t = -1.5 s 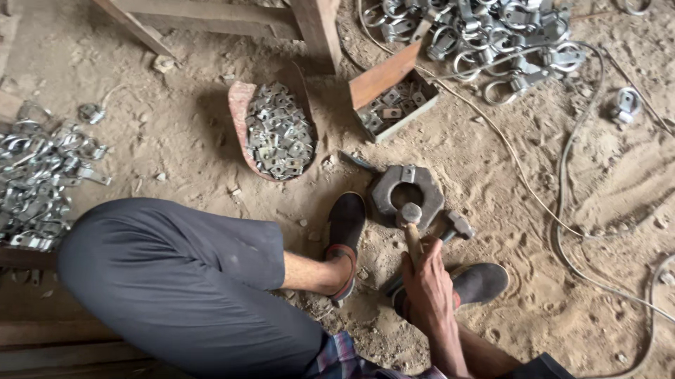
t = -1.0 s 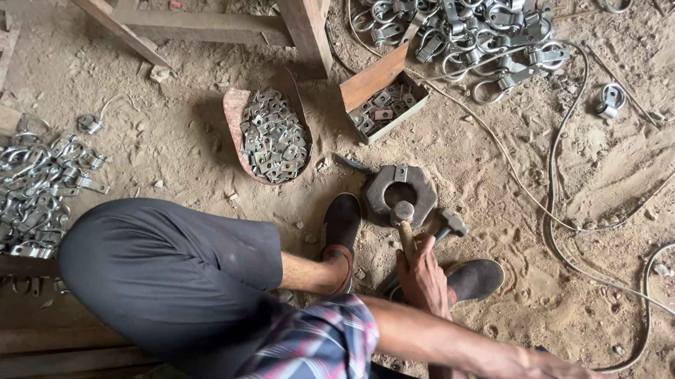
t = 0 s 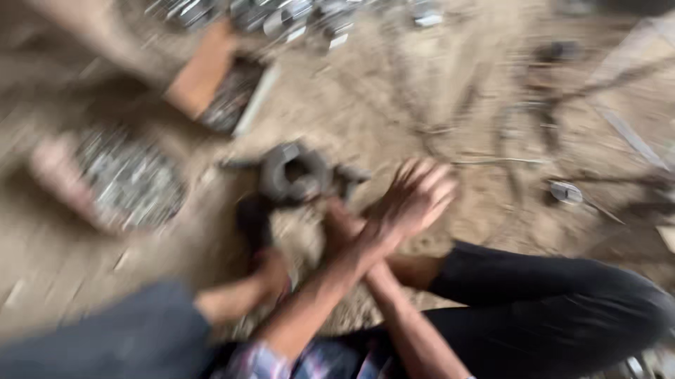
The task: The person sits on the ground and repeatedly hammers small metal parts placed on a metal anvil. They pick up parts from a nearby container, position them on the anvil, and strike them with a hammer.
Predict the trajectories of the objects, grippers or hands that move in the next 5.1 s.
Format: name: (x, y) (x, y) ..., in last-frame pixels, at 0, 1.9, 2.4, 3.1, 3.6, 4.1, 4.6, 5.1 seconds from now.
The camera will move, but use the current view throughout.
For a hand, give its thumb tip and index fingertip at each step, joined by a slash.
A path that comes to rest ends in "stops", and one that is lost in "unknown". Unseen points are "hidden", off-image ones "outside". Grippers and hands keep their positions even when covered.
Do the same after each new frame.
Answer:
wooden-handled hammer: (319, 198) (317, 219) (304, 193) (274, 162) (307, 173) (319, 189) (323, 188) (321, 184)
small metal plate with hole: (289, 151) (289, 151) (289, 151) (289, 151) (289, 151) (282, 165) (286, 164) (290, 160)
left hand: (451, 197)/(453, 183) (421, 179)/(415, 165) (238, 176)/(217, 162) (246, 184)/(219, 163) (253, 179)/(241, 154) (285, 176)/(263, 143) (290, 174)/(272, 144) (290, 172)/(273, 141)
right hand: (330, 227)/(336, 204) (324, 242)/(315, 218) (309, 215)/(305, 190) (289, 187)/(273, 165) (315, 202)/(308, 172) (329, 211)/(320, 185) (330, 211)/(323, 184) (328, 207)/(321, 179)

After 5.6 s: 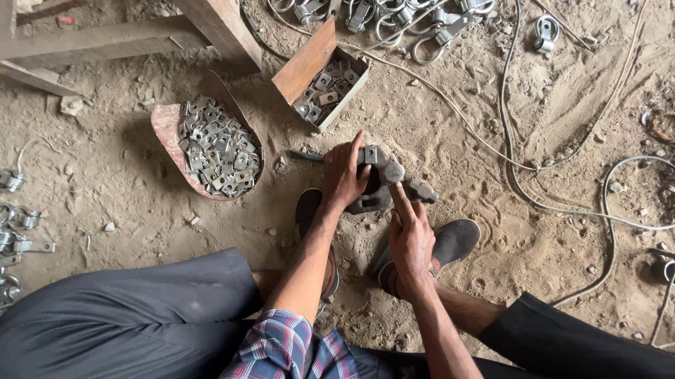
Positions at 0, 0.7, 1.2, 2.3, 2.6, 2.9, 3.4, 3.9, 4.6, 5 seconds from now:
wooden-handled hammer: (395, 188) (394, 163) (369, 168) (405, 204) stops
left hand: (371, 167)/(358, 132) (337, 165)/(329, 133) (337, 161)/(329, 133) (352, 160)/(353, 148) stops
right hand: (398, 212)/(398, 183) (390, 186)/(394, 163) (373, 190)/(368, 163) (401, 220)/(410, 212) stops

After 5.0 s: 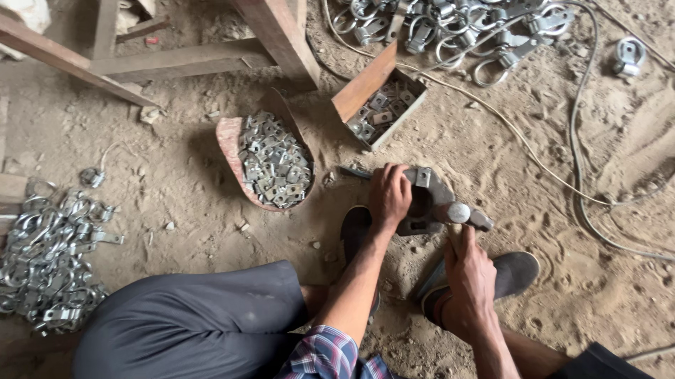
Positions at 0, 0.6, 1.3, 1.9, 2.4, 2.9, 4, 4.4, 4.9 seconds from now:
wooden-handled hammer: (456, 228) (461, 217) (463, 215) (461, 218) (456, 222) (465, 199) (443, 226) stops
small metal plate with hole: (423, 177) (423, 177) (423, 177) (423, 177) (423, 176) (410, 180) stops
left hand: (404, 174)/(405, 167) (411, 165)/(414, 164) (411, 164)/(415, 161) (420, 171)/(418, 161) (420, 189)/(416, 163) (390, 179)/(384, 156) (402, 191)/(405, 171) (403, 177)/(404, 172) (414, 183)/(410, 167)
right hand: (449, 240)/(462, 232) (458, 230)/(472, 230) (463, 236)/(474, 227) (460, 237)/(474, 227) (452, 239)/(460, 248) (454, 216)/(468, 217) (434, 246)/(449, 248) (435, 249)/(450, 251) (439, 250)/(454, 254)

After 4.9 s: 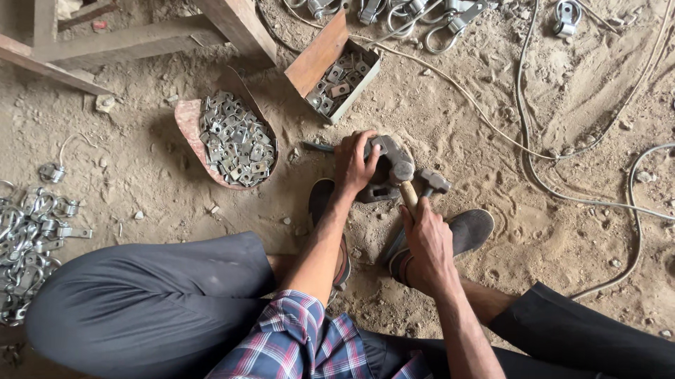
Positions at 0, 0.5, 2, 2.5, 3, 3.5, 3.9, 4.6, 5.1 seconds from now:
wooden-handled hammer: (407, 187) (409, 187) (376, 152) (405, 181) (416, 184) (411, 182) (406, 180) (372, 147) (376, 151)
small metal plate with hole: (374, 147) (376, 144) (362, 150) (369, 148) (381, 151) (374, 147) (369, 146) (360, 147) (360, 147)
left hand: (378, 147)/(374, 132) (378, 157)/(373, 131) (340, 152)/(333, 126) (368, 153)/(364, 132) (380, 164)/(378, 140) (376, 158)/(370, 135) (359, 154)/(360, 129) (342, 150)/(334, 125) (342, 152)/(336, 129)
right hand: (404, 208)/(419, 211) (406, 207)/(420, 210) (384, 175)/(378, 146) (402, 216)/(406, 182) (416, 219)/(420, 184) (410, 212)/(415, 181) (407, 208)/(411, 179) (374, 174)/(371, 143) (375, 176)/(379, 149)

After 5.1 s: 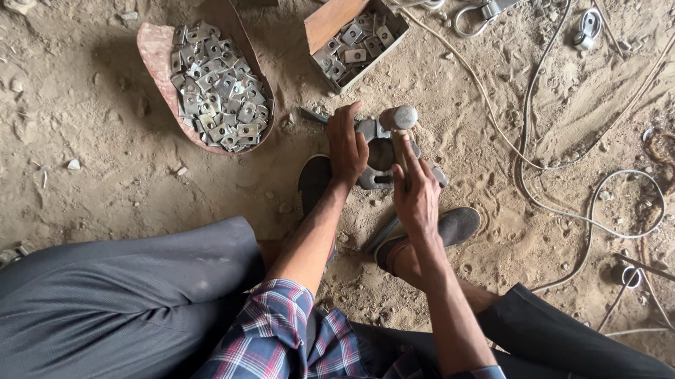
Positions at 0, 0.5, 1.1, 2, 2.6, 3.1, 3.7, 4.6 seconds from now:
wooden-handled hammer: (402, 137) (397, 139) (417, 190) (401, 173) (410, 179) (421, 179) (421, 181) (421, 188)
small metal plate with hole: (382, 128) (385, 130) (388, 132) (380, 135) (400, 137) (393, 124) (395, 123) (401, 135)
left hand: (359, 129)/(358, 101) (359, 129)/(361, 103) (388, 143)/(386, 126) (382, 134)/(378, 110) (389, 139)/(391, 127) (383, 128)/(386, 120) (386, 128)/(389, 115) (398, 144)/(392, 120)
right hand: (396, 165)/(407, 136) (391, 167)/(406, 139) (409, 217)/(427, 203) (397, 213)/(416, 189) (399, 214)/(416, 202) (412, 202)/(421, 203) (410, 203)/(423, 202) (412, 212)/(423, 211)

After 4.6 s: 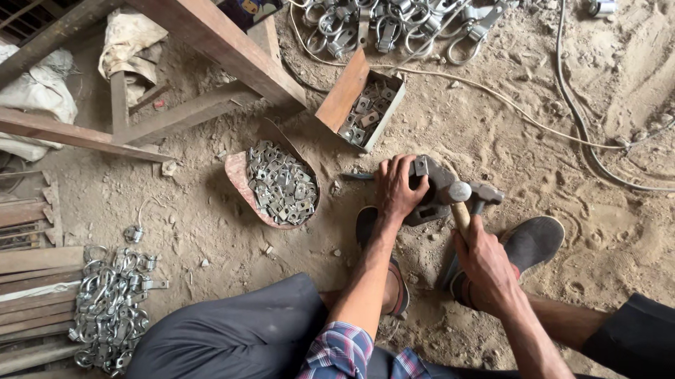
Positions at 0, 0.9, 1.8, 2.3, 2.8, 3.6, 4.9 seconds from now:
wooden-handled hammer: (459, 208) (446, 181) (437, 210) (448, 212) stops
small metal plate with hole: (421, 166) (417, 164) (408, 163) (350, 115) hidden hidden hidden
left hand: (425, 174)/(412, 155) (394, 174)/(392, 152) (409, 173)/(400, 151) (339, 132)/(311, 120) (293, 191)/(270, 199) (291, 185)/(283, 185) (288, 179)/(283, 179)
right hand: (456, 234)/(470, 231) (446, 205)/(451, 176) (434, 232)/(439, 202) (448, 239)/(454, 210) stops

